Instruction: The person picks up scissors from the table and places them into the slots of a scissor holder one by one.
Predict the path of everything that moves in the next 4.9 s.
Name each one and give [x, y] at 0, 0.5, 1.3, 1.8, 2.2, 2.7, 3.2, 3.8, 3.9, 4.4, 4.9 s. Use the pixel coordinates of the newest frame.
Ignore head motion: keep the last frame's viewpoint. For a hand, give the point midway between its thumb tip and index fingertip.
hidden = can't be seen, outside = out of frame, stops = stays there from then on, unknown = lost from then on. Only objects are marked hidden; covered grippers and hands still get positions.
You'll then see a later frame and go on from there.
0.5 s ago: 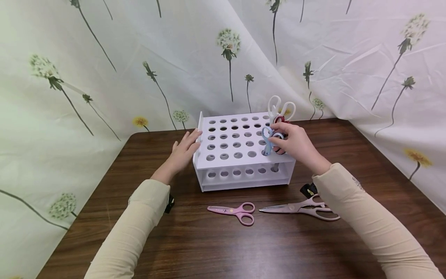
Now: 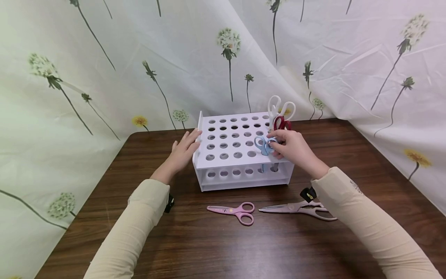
right hand: [259, 142] [260, 146] [269, 143] [275, 142] [282, 144] [289, 153] [295, 167] [299, 173] [300, 175] [302, 185] [304, 192]

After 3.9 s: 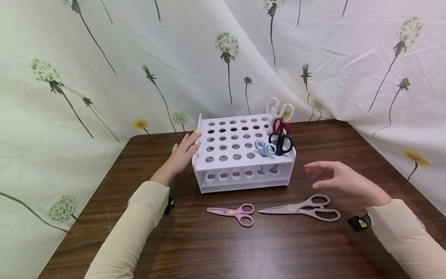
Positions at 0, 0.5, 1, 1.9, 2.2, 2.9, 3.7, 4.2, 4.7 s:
large dusty pink kitchen scissors: [301, 208] [301, 208] [301, 208] [302, 208] [302, 207] [302, 200] [303, 179] [300, 175] [291, 158]
right hand: [299, 176] [301, 185] [303, 193] [307, 201] [310, 200] [309, 191] [313, 166] [309, 154] [307, 136]

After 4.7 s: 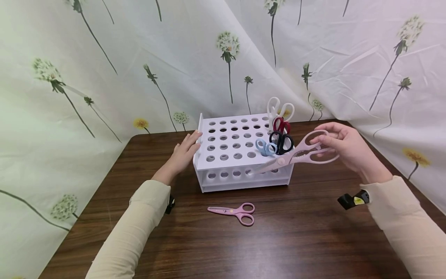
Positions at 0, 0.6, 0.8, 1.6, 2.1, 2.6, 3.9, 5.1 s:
large dusty pink kitchen scissors: [292, 157] [289, 139] [290, 134] [277, 117] [274, 113] [269, 114] [256, 126] [249, 134]
right hand: [307, 135] [306, 113] [305, 107] [290, 91] [280, 86] [271, 86] [248, 102] [242, 109]

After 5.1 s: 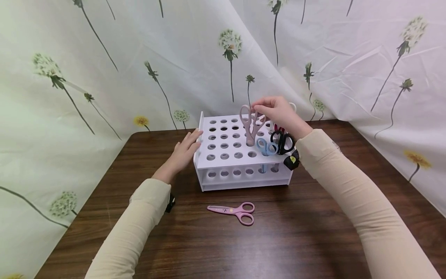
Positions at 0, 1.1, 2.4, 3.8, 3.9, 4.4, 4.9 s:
right hand: [244, 107] [262, 99] [254, 137] [240, 180] [240, 181] [237, 189] [237, 195]

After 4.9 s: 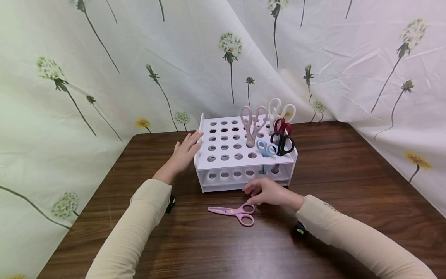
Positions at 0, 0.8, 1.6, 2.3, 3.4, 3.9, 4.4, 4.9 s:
small pink scissors: [236, 212] [236, 212] [236, 213] [238, 206] [244, 174] [248, 160] [253, 148] [256, 146]
right hand: [236, 197] [235, 204] [240, 206] [239, 198] [243, 161] [247, 148] [252, 136] [254, 133]

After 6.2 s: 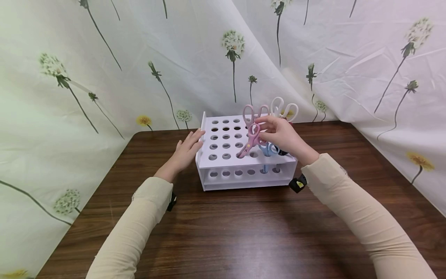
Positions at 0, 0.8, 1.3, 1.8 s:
small pink scissors: [252, 141] [244, 147] [241, 151] [241, 154]
right hand: [248, 130] [238, 135] stops

